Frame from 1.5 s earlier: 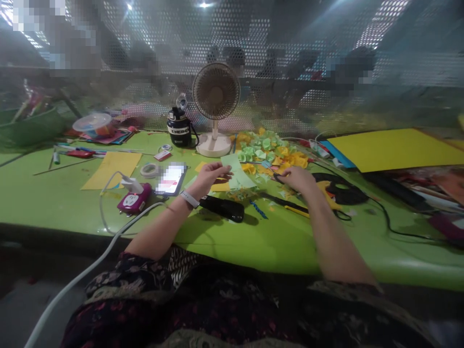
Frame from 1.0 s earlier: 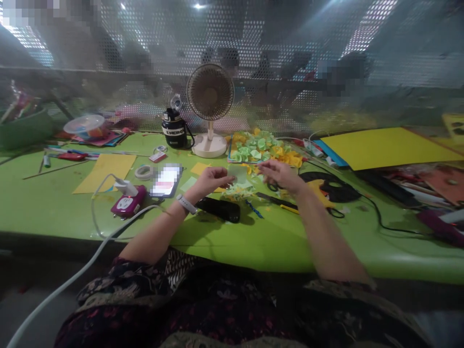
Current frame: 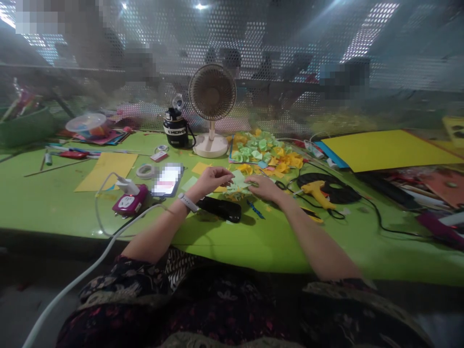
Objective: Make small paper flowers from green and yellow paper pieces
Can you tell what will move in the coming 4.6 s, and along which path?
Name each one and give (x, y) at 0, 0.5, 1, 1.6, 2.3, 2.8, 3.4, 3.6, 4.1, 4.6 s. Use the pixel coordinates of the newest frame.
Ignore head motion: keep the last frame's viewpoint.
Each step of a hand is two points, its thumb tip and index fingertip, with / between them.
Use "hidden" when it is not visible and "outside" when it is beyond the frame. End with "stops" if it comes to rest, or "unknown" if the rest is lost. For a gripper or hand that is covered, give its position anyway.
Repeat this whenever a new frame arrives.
left hand: (235, 177)/(233, 178) (236, 173)/(235, 180) (234, 168)/(234, 178) (239, 179)/(242, 181) (242, 188)/(244, 183) (242, 186)/(243, 180) (242, 190)/(238, 190) (242, 184)/(237, 186) (240, 184)/(237, 187) (238, 185)/(235, 186)
right hand: (250, 187)/(243, 183) (250, 180)/(249, 183) (248, 176)/(240, 173) (239, 177)/(239, 172) (241, 176)/(245, 166) (241, 174)/(244, 174) (242, 174)/(245, 177) (240, 175)/(246, 179) (237, 178)/(247, 187) (239, 187)/(246, 193)

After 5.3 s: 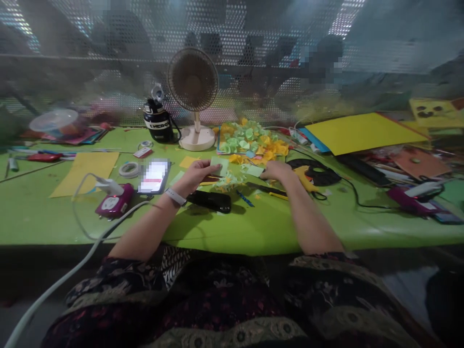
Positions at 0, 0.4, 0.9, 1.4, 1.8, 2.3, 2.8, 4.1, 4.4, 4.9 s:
black-handled scissors: (268, 176) (268, 164) (272, 151) (251, 145) (245, 153) (230, 164) (224, 170) (225, 167) stops
small light green paper square: (220, 165) (218, 163) (215, 161) (217, 163) (215, 160) (204, 153) (199, 148) stops
left hand: (223, 166)/(220, 167) (221, 163)/(219, 165) (217, 160)/(216, 162) (219, 162)/(218, 165) (216, 159)/(214, 162) (205, 154)/(204, 154) (198, 149)/(200, 149) (200, 150)/(201, 150) stops
right hand: (261, 177)/(266, 173) (271, 169)/(274, 164) (275, 157)/(277, 152) (253, 160)/(253, 153) (246, 164)/(244, 160) (233, 171)/(235, 175) (229, 174)/(230, 181) (231, 167)/(230, 177) stops

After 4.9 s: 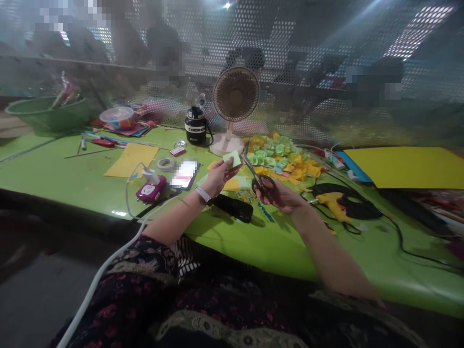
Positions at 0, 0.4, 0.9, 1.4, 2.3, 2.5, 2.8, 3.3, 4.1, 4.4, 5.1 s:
left hand: (232, 160)/(233, 160) (233, 159)/(233, 160) (234, 161)/(233, 162) (234, 161)/(233, 162) (229, 158)/(229, 157) (228, 157)/(228, 157) (228, 157)/(228, 158) (229, 158)/(229, 158) (237, 162)/(234, 161) (238, 162)/(236, 160) (241, 166)/(240, 165)
right hand: (261, 180)/(257, 188) (259, 180)/(256, 189) (262, 179)/(259, 188) (262, 180)/(259, 188) (260, 180)/(256, 189) (255, 184)/(251, 194) (253, 184)/(251, 193) (252, 184)/(250, 193) (266, 177)/(262, 186) stops

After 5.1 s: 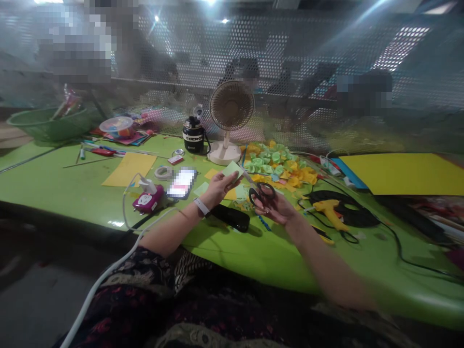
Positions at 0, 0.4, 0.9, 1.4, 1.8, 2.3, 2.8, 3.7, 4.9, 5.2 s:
black-handled scissors: (256, 188) (257, 188) (258, 185) (290, 188) (295, 195) stops
small light green paper square: (233, 170) (234, 170) (237, 176) (237, 177) (240, 182) (247, 189) (276, 191) stops
small yellow paper piece: (230, 194) (230, 194) (230, 194) (230, 194) (230, 194) (230, 194) (230, 194) (234, 178) (246, 186) (245, 186)
left hand: (237, 174)/(236, 173) (238, 175)/(236, 176) (243, 179)/(241, 180) (243, 178)/(236, 182) (247, 186)/(239, 185) (254, 199)/(250, 185) (226, 163)/(224, 161) (233, 184)/(228, 179) (251, 196)/(253, 190) (252, 194)/(253, 191)
right hand: (259, 187)/(254, 197) (258, 187)/(256, 197) (262, 184)/(257, 194) (289, 191)/(293, 192) (293, 197)/(296, 197) (250, 188)/(255, 192) (276, 189)/(283, 191) (270, 184)/(269, 184) (252, 186)/(256, 190) (252, 186)/(256, 188)

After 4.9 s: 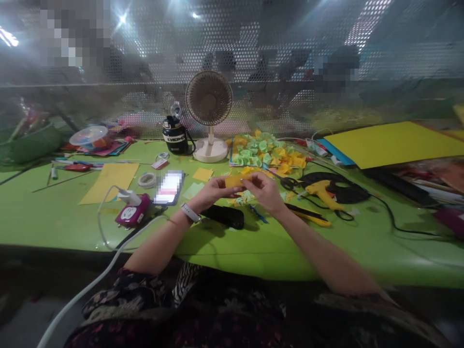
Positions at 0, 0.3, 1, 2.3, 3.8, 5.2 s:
small light green paper square: (266, 182) (266, 182) (266, 182) (266, 182) (264, 178) (252, 172)
small yellow paper piece: (233, 181) (233, 181) (234, 182) (239, 181) (232, 178) (243, 201)
left hand: (241, 191)/(243, 184) (242, 189)/(243, 185) (242, 188)/(243, 184) (239, 187)/(236, 190) (231, 178)/(223, 181) (244, 186)/(244, 180)
right hand: (241, 180)/(246, 183) (241, 180)/(246, 182) (243, 178)/(249, 179) (236, 188)/(238, 188) (261, 176)/(262, 177) (258, 173)/(256, 176)

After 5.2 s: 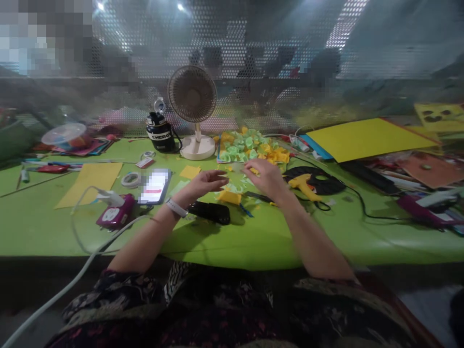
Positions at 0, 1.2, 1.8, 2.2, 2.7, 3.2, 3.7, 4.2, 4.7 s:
small light green paper square: (238, 168) (226, 175) stops
left hand: (229, 182)/(229, 176) (223, 173)/(221, 177) (225, 176)/(223, 180) (225, 175)/(223, 179) (226, 175)/(223, 180) (226, 177)/(222, 183) (227, 180)/(223, 186) (229, 183)/(225, 187) (224, 179)/(219, 183)
right hand: (242, 169)/(241, 172) (223, 182)/(231, 180) (226, 181)/(232, 185) (227, 178)/(233, 183) (225, 179)/(232, 183) (225, 183)/(230, 185) (228, 184)/(233, 186) (227, 183)/(233, 187) (228, 179)/(236, 184)

